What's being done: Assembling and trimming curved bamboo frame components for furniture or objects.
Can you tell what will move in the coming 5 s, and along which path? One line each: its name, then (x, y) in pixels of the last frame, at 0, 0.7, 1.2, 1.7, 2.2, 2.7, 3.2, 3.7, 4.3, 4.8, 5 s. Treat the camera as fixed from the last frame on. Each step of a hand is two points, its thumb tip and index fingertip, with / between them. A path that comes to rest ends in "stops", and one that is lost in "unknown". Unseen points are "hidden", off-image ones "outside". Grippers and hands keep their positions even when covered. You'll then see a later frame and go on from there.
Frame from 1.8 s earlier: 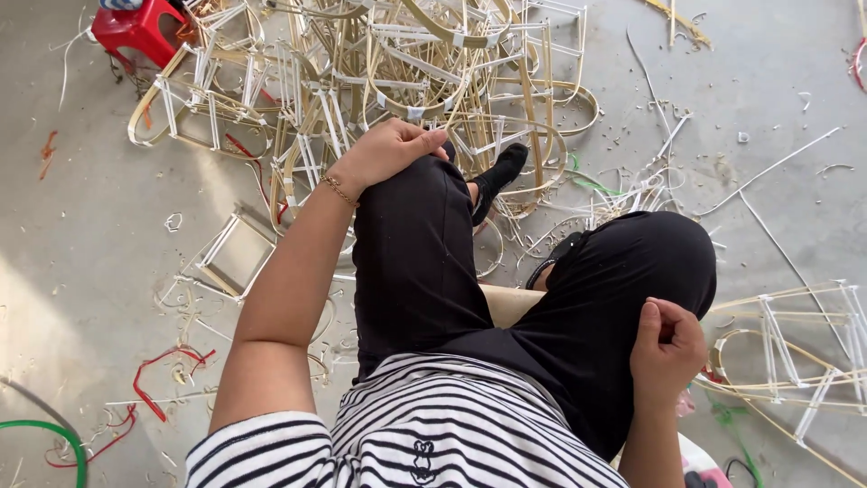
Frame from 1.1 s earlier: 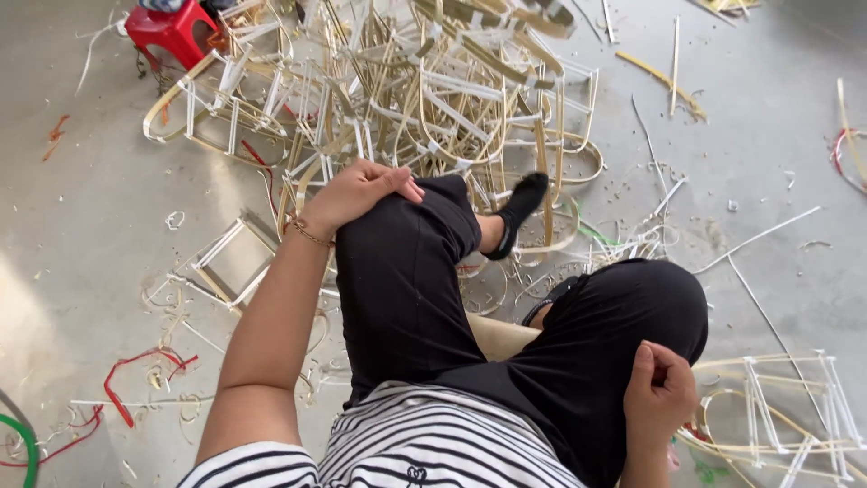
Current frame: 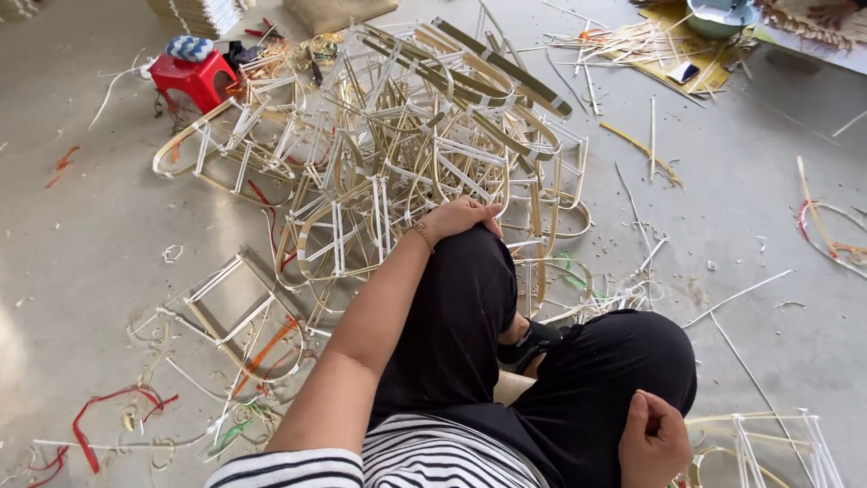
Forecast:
left hand: (501, 208)/(498, 234) (459, 187)/(459, 213) (458, 191)/(458, 215) (451, 190)/(453, 214) (437, 193)/(442, 223) (506, 212)/(503, 242) (578, 264)/(562, 279) (555, 337)/(568, 311) (557, 329)/(568, 307) (549, 324)/(561, 302) (546, 321)/(554, 299)
right hand: (641, 393)/(642, 396) (645, 402)/(647, 402) (643, 401)/(646, 401) (644, 404)/(646, 404) (647, 406)/(650, 406) (630, 403)/(634, 404) (617, 391)/(620, 392) (629, 424)/(632, 426) (647, 451)/(653, 454) (644, 467)/(647, 471) (642, 446)/(670, 448)

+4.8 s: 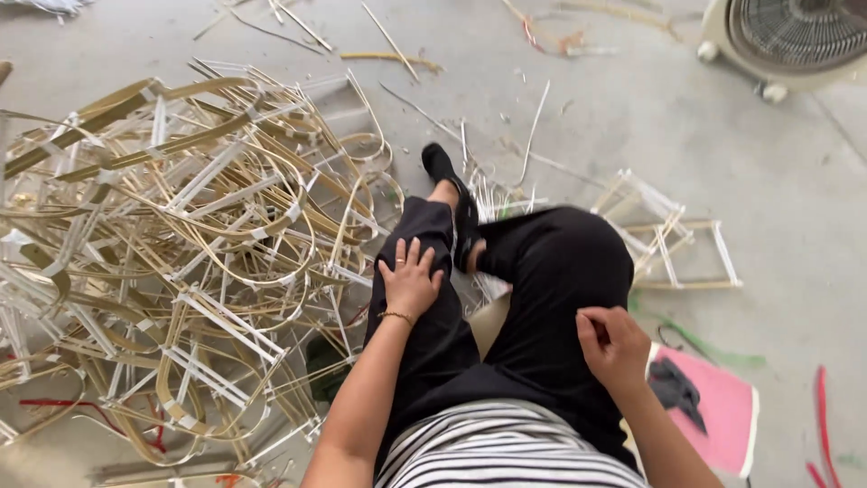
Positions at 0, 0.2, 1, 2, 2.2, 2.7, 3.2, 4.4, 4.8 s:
U-shaped bamboo frame with white crossbars: (634, 220) (634, 220) (634, 220) (666, 256) (656, 256) (515, 177) (485, 230) (476, 232) (486, 238)
left hand: (439, 274)/(430, 249) (434, 275)/(423, 252) (421, 272)/(408, 253) (422, 258)/(404, 259) (421, 258)/(403, 258) (436, 200)/(461, 207) (407, 242)/(424, 262) (423, 241)/(424, 257) (424, 255)/(426, 268)
right hand: (582, 315)/(585, 315) (568, 306)/(582, 287) (497, 303)/(485, 281) (600, 312)/(612, 304) (585, 312)/(596, 312) (490, 302)/(487, 284) (552, 206)/(531, 207) (518, 236)/(513, 237) (545, 184)/(515, 188)

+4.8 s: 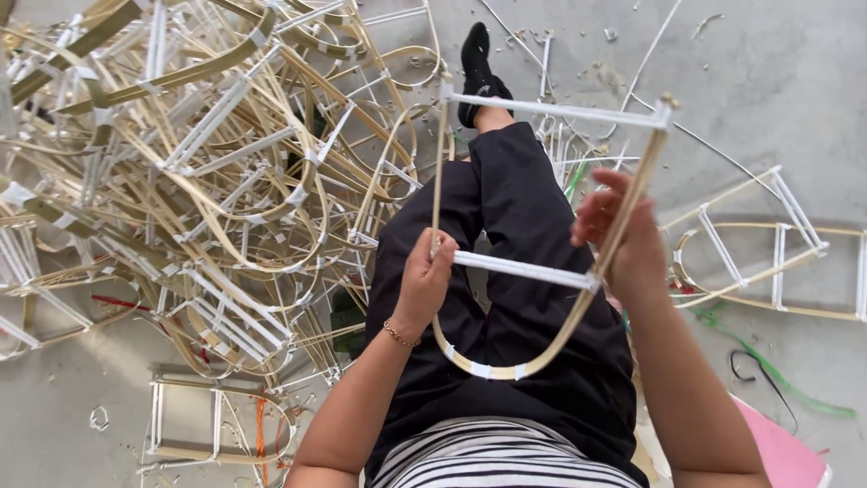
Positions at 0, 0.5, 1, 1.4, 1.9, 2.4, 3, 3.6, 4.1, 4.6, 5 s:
U-shaped bamboo frame with white crossbars: (526, 264) (507, 322) (581, 319) (617, 329) (643, 268) (643, 267) (526, 294) (447, 393) (424, 409) (424, 425) (423, 424)
red-handled pruning shears: hidden hidden hidden hidden hidden (608, 325) (596, 336) (596, 336) (619, 295) (576, 329) (565, 334)
left hand: (450, 239)/(450, 252) (407, 163)/(423, 147) (467, 220)/(469, 181) (535, 303)/(524, 245) (571, 366)/(554, 323) (545, 251)/(550, 216) (498, 214)/(497, 211) (486, 288)/(488, 309) (487, 273)/(510, 257) (490, 295)/(508, 290) (494, 298)/(506, 297)
right hand: (636, 200)/(592, 185) (625, 287)/(586, 281) (732, 216)/(679, 260) (733, 229)/(678, 271) (651, 209)/(649, 193) (605, 336)/(621, 327) (627, 342)/(624, 327) (559, 387)/(574, 299) (613, 345)/(590, 311) (567, 376)/(544, 302) (554, 373)/(540, 306)

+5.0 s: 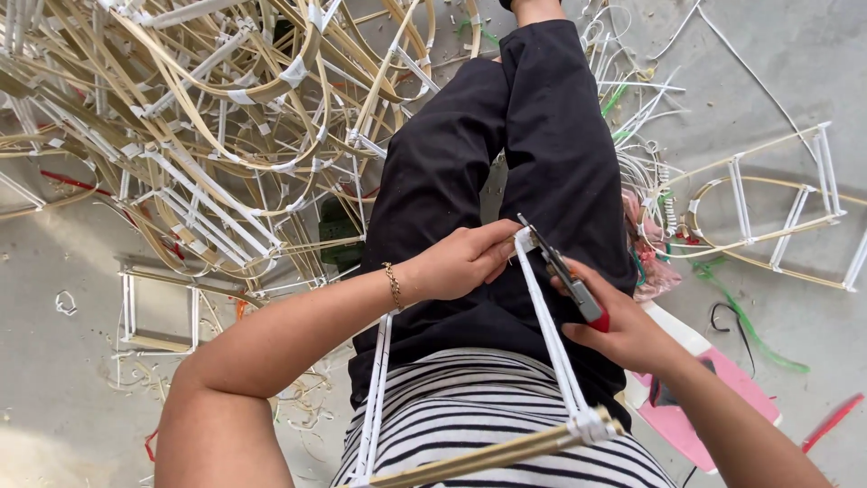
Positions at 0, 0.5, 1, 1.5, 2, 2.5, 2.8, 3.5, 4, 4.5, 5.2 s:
U-shaped bamboo frame with white crossbars: (433, 393) (414, 353) (467, 351) (447, 375) (440, 383) (439, 373) (440, 347) (455, 210) (527, 128) (523, 141) (539, 206)
red-handled pruning shears: (569, 281) (567, 225) (647, 162) (616, 259) (601, 278) (584, 266) (615, 223) (659, 275) (671, 262) stops
dark gray work glove: (671, 388) (671, 388) (671, 388) (671, 388) (671, 388) (671, 388) (671, 388) (671, 388) (671, 388) (702, 355) (513, 159)
left hand: (516, 246)/(528, 244) (492, 211)/(506, 202) (513, 201)/(545, 162) (541, 230)/(551, 254) (538, 240)/(531, 272) (530, 235)/(517, 264) (530, 195)/(536, 209) (371, 269)/(355, 231) (483, 233)/(494, 223) (484, 241)/(503, 231) (477, 225)/(490, 235)
right hand: (565, 330)/(563, 259) (557, 276)/(562, 256) (590, 229)/(589, 189) (611, 329)/(607, 253) (597, 335)/(593, 250) (575, 305)/(572, 263) (585, 276)/(592, 257) (622, 310)/(631, 291) (713, 352)/(742, 342) (740, 324)/(727, 325) (543, 124)/(534, 125)

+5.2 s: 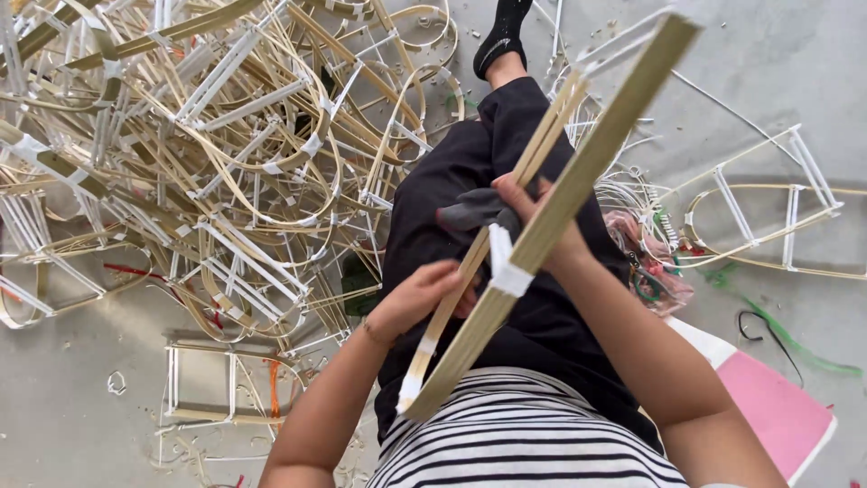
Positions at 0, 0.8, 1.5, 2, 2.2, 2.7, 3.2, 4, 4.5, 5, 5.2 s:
U-shaped bamboo frame with white crossbars: (512, 251) (490, 269) (510, 264) (468, 258) (499, 271) (507, 278) (602, 224) (601, 161) (146, 142) hidden hidden
dark gray work glove: (481, 213) (510, 195) (554, 169) (587, 189) (536, 222) (596, 164) (616, 148) (521, 225) (686, 382) (768, 336) (768, 336)
left hand: (460, 274)/(475, 282) (468, 272)/(473, 295) (424, 267)/(442, 251) (471, 264)/(488, 276) (485, 272)/(494, 283) (483, 268)/(480, 294) (459, 298)/(469, 276) (482, 285)/(493, 254) (209, 189)/(143, 186) (434, 248)/(424, 217) (436, 252)/(428, 224)
right hand: (503, 183)/(498, 184) (531, 176)/(548, 144) (575, 197)/(563, 196) (606, 187)/(592, 186) (529, 208)/(540, 187) (539, 186)/(538, 172) (603, 136)/(601, 130) (515, 226)/(526, 205) (706, 361)/(708, 339) (700, 410)/(731, 435) (687, 362)/(690, 359)

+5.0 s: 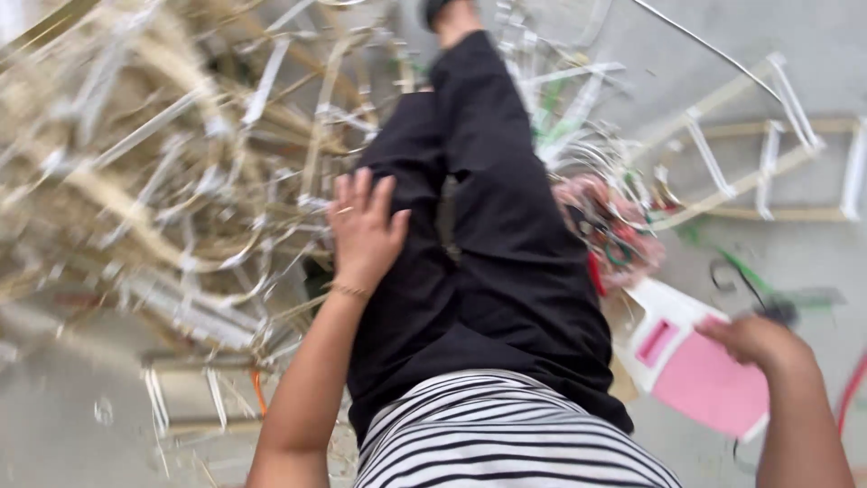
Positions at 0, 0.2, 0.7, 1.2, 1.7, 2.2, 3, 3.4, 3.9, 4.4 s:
U-shaped bamboo frame with white crossbars: (711, 152) (711, 152) (831, 154) (602, 110) (577, 119) (535, 249) (401, 355) (479, 324) (467, 328) (414, 380)
left hand: (404, 213)/(386, 179) (405, 218)/(392, 187) (403, 223)/(391, 194) (447, 160)/(469, 180) (415, 182)/(433, 212) (411, 211)/(428, 238) (407, 189)/(407, 171) (422, 248)/(434, 209) (410, 225)/(424, 195) (342, 156)/(302, 82)
right hand: (700, 329)/(731, 348) (686, 289)/(689, 283) (628, 211)/(634, 212) (662, 226)/(665, 223) (680, 270)/(681, 274) (652, 157)/(652, 101) (553, 231)/(563, 178) (657, 159)/(632, 111) (628, 166)/(599, 112) (589, 225)/(578, 159)

